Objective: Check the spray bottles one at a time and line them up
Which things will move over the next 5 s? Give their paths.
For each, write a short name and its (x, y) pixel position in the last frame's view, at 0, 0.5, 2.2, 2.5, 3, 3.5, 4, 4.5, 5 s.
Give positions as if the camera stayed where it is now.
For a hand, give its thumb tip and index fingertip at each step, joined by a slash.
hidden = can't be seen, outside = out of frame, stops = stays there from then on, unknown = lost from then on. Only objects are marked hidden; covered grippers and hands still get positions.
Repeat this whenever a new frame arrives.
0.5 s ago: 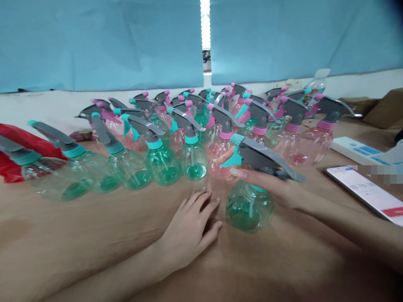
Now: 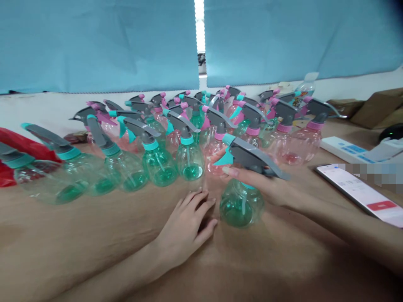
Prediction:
green spray bottle with grey head: (242, 190) (231, 194) hidden (7, 194) (6, 191) stops
green spray bottle with grey head: (36, 174) (36, 174) (39, 185) (43, 184) (33, 191) (56, 272) (196, 217) (238, 196) (240, 191)
left hand: (214, 220)/(217, 202) (199, 219)/(196, 191) unknown
right hand: (224, 171)/(218, 160) (210, 176)/(206, 165) outside/(2, 143) outside/(8, 147) outside outside (191, 265)/(172, 187) (217, 185)/(210, 165) (226, 174)/(213, 166)

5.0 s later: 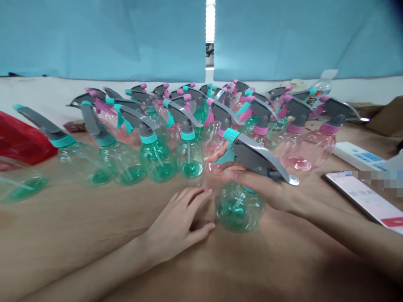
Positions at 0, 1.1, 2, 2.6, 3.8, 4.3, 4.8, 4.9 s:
right hand: (228, 175)/(214, 166) (226, 166)/(222, 178) (217, 171)/(215, 163) (218, 171)/(215, 165) unknown

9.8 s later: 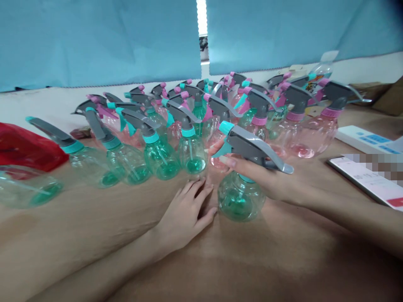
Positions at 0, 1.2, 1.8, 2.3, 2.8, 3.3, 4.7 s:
right hand: (219, 160)/(213, 155) (219, 159)/(206, 152) (219, 160)/(245, 165) (220, 162)/(216, 154) (221, 162)/(208, 155) (218, 157)/(204, 149) (221, 158)/(229, 163)

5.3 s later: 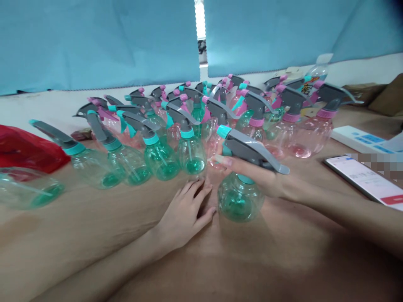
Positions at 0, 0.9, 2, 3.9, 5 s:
green spray bottle with grey head: (242, 185) (240, 187) (42, 202) (45, 175) (45, 175)
green spray bottle with grey head: (86, 161) (86, 161) (86, 161) hidden (200, 221)
left hand: (213, 209)/(213, 187) (206, 211)/(206, 192) (26, 259)/(42, 245) (30, 265)/(42, 248) (199, 271)/(193, 206)
right hand: (217, 161)/(236, 167) (240, 198)/(237, 167) (23, 211)/(38, 185) unknown

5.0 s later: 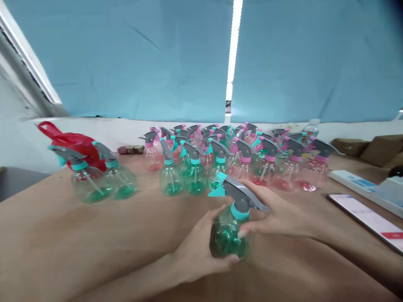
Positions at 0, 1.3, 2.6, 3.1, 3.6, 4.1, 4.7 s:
green spray bottle with grey head: (234, 223) hidden (265, 197) stops
left hand: (236, 262)/(230, 209) (231, 222)/(231, 206) stops

